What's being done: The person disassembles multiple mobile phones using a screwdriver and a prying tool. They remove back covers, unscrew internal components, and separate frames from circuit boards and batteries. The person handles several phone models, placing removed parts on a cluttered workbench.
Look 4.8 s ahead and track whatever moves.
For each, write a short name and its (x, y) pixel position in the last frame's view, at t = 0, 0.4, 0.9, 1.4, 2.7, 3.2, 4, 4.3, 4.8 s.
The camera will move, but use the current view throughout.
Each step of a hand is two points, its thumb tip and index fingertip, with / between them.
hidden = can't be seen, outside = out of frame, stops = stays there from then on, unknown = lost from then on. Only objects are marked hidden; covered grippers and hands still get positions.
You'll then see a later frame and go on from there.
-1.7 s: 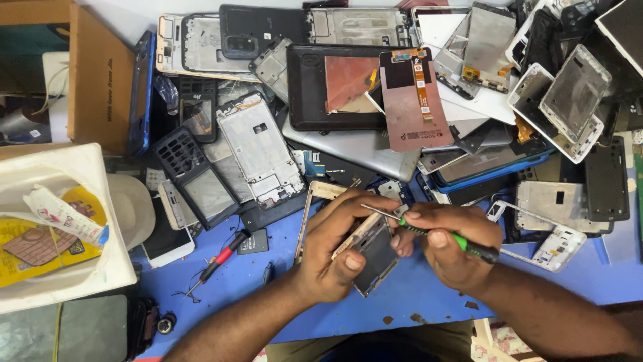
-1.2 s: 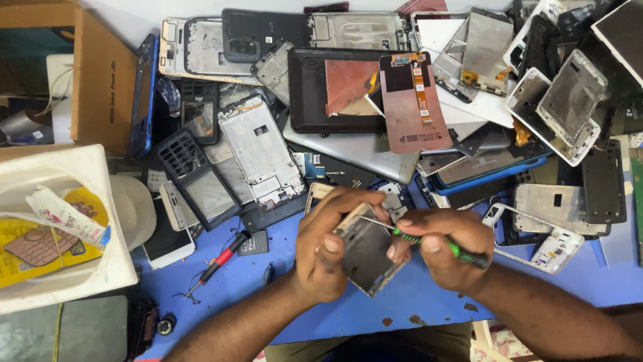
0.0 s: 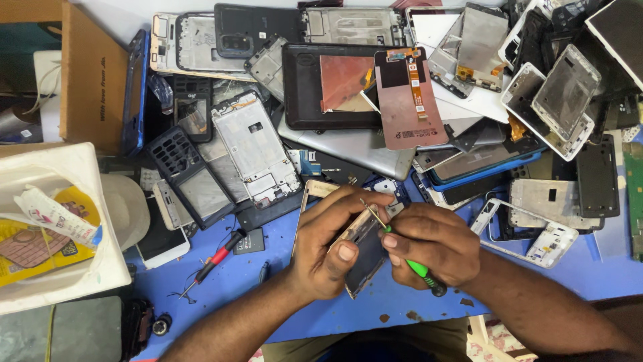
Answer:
green and black screwdriver: (408, 255) (408, 255) (408, 255) (449, 233) (449, 200) (429, 214) (463, 209) (448, 186) (444, 185)
gold-edged metal phone midframe: (364, 251) (364, 252) (363, 254) (353, 243) (362, 241) (358, 252) (341, 235) (362, 242) (366, 241)
left hand: (350, 248)/(381, 199) (338, 238)/(377, 207) (327, 235)/(376, 199) (328, 228)/(370, 183) (385, 257)/(395, 169) (355, 251)/(388, 165) (325, 207)/(366, 146) (376, 255)/(402, 183) (389, 266)/(395, 175)
right hand: (388, 251)/(389, 238) (391, 243)/(389, 235) (392, 244)/(390, 238) (441, 233)/(424, 213) (441, 203)/(428, 180) (415, 212)/(416, 196) (464, 214)/(439, 189) (463, 176)/(429, 172) (456, 175)/(423, 172)

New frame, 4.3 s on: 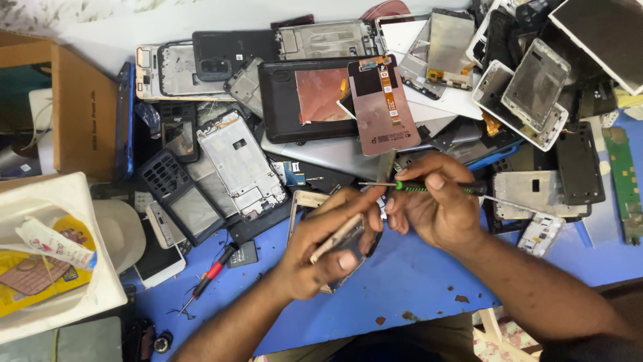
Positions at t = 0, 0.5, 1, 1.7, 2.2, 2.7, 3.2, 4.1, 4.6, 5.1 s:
green and black screwdriver: (427, 188) (423, 188) (424, 186) (436, 173) (428, 203) (419, 211) (423, 201) (426, 187) (429, 184) (426, 188)
gold-edged metal phone midframe: (340, 247) (343, 246) (340, 245) (336, 248) (336, 245) (330, 258) (323, 254) (329, 256) (325, 250) (330, 247)
left hand: (350, 259)/(377, 189) (364, 269)/(371, 181) (355, 266)/(366, 179) (330, 248)/(354, 169) (355, 256)/(364, 173) (308, 245)/(356, 170) (279, 213)/(351, 184) (308, 222)/(362, 181) (308, 214)/(351, 172) (309, 207)/(347, 167)
right hand: (439, 178)/(408, 176) (433, 178)/(402, 177) (438, 175)/(402, 177) (446, 160)/(411, 162) (419, 208)/(402, 188) (408, 213)/(397, 195) (417, 204)/(396, 190) (430, 182)/(403, 179) (433, 182)/(408, 175) (414, 194)/(404, 185)

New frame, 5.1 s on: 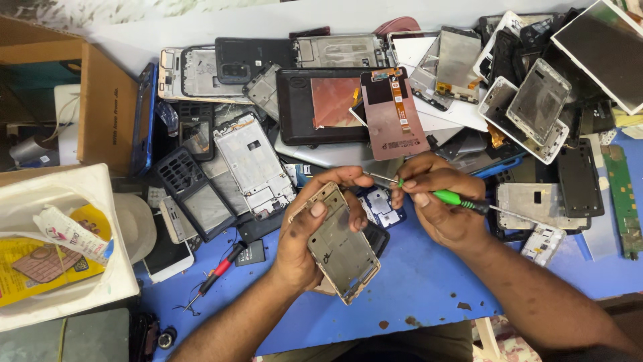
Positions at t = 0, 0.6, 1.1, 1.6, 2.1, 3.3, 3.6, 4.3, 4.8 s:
green and black screwdriver: (430, 192) (424, 204) (412, 216) (412, 221) (415, 224) (420, 221) (422, 221) (433, 195) (430, 199)
left hand: (319, 203)/(356, 170) (317, 206)/(362, 174) (310, 199)/(362, 175) (319, 207)/(359, 178) (332, 225)/(358, 178) (340, 229)/(360, 185) (337, 228)/(359, 187) (317, 211)/(353, 175) (324, 216)/(362, 182)
right hand: (418, 197)/(409, 189) (407, 211)/(398, 203) (388, 221)/(383, 215) (385, 226)/(381, 220) (389, 226)/(385, 222) (402, 232)/(392, 222) (403, 233)/(394, 224) (428, 205)/(417, 201) (423, 212)/(410, 208)

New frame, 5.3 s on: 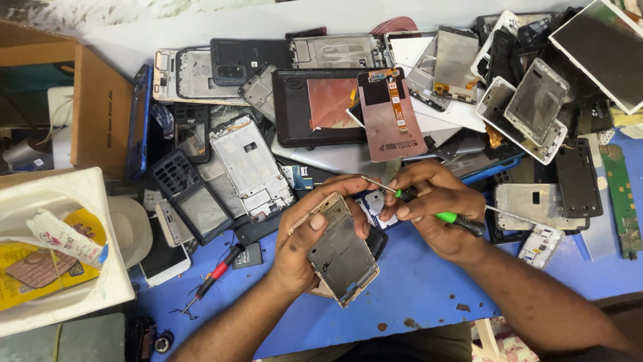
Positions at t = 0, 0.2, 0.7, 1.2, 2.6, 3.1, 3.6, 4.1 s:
green and black screwdriver: (428, 207) (423, 214) (411, 226) (416, 224) (415, 235) (431, 210) (422, 216) (419, 223)
left hand: (319, 217)/(360, 183) (315, 216)/(360, 184) (315, 218)/(360, 181) (318, 217)/(358, 181) (329, 232)/(363, 201) (322, 215)/(354, 179) (328, 225)/(358, 181) (345, 236)/(360, 182)
right hand: (417, 220)/(402, 213) (404, 226)/(393, 218) (388, 226)/(381, 223) (395, 231)/(388, 223) (393, 238)/(385, 231) (416, 213)/(405, 208) (407, 223)/(398, 216) (397, 222)/(389, 219)

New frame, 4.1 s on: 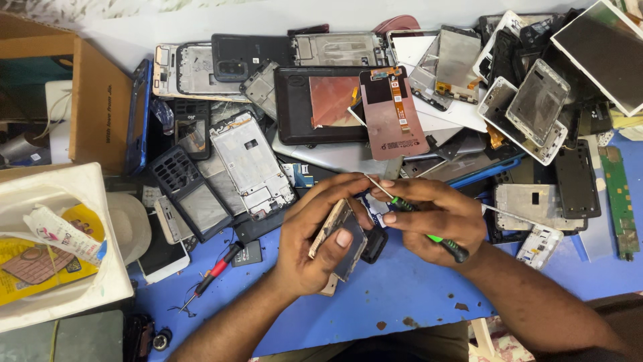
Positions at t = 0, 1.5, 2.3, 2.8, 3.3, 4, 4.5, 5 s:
green and black screwdriver: (420, 222) (390, 270) (417, 200) hidden hidden (464, 159) (459, 159) (452, 158)
gold-edged metal phone midframe: (340, 241) (326, 218) (346, 215) (426, 221) (427, 196) (414, 203) (408, 208) (418, 207)
left hand: (348, 234)/(362, 181) (265, 198)/(342, 157) (291, 201)/(330, 161) (389, 232)/(395, 214) (401, 254)/(418, 219) (377, 245)/(386, 242) (381, 247)/(384, 244) (394, 240)/(398, 235)
right hand: (397, 221)/(391, 218) (363, 258)/(363, 253) (404, 215)/(405, 200) (425, 176)/(428, 165) (438, 161)/(439, 155) (442, 158)/(442, 153) (440, 158)/(438, 157) (432, 160)/(425, 153)

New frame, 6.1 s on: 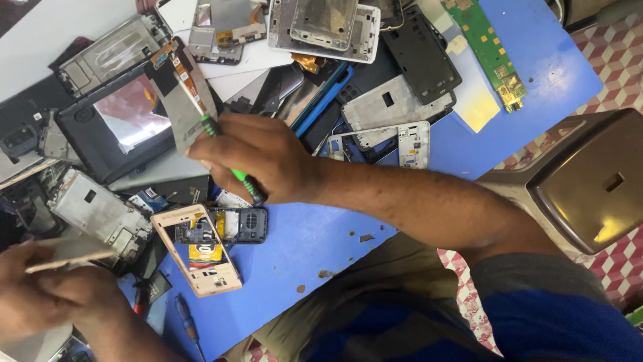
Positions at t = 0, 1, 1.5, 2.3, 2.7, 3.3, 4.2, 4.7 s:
green and black screwdriver: (227, 153) (268, 57) (255, 67) (304, 22) outside (301, 138) hidden hidden
gold-edged metal phone midframe: (70, 256) (79, 232) (88, 237) stops
silver-backed display panel with orange flex cable: (237, 18) (237, 18) (242, 26) (275, 9) (286, 18) (279, 94) (245, 207) hidden
left hand: (34, 274)/(43, 265) (46, 257)/(57, 272) (124, 281)/(80, 268) (146, 239)/(133, 234) (151, 231)/(140, 228) (178, 236)/(135, 228) (197, 273)/(190, 246) (193, 264)/(195, 240)
right hand: (207, 168)/(197, 157) (246, 79)/(247, 63) (238, 90)/(235, 77) (278, 9)/(273, 6) outside (271, 119)/(261, 110) unknown

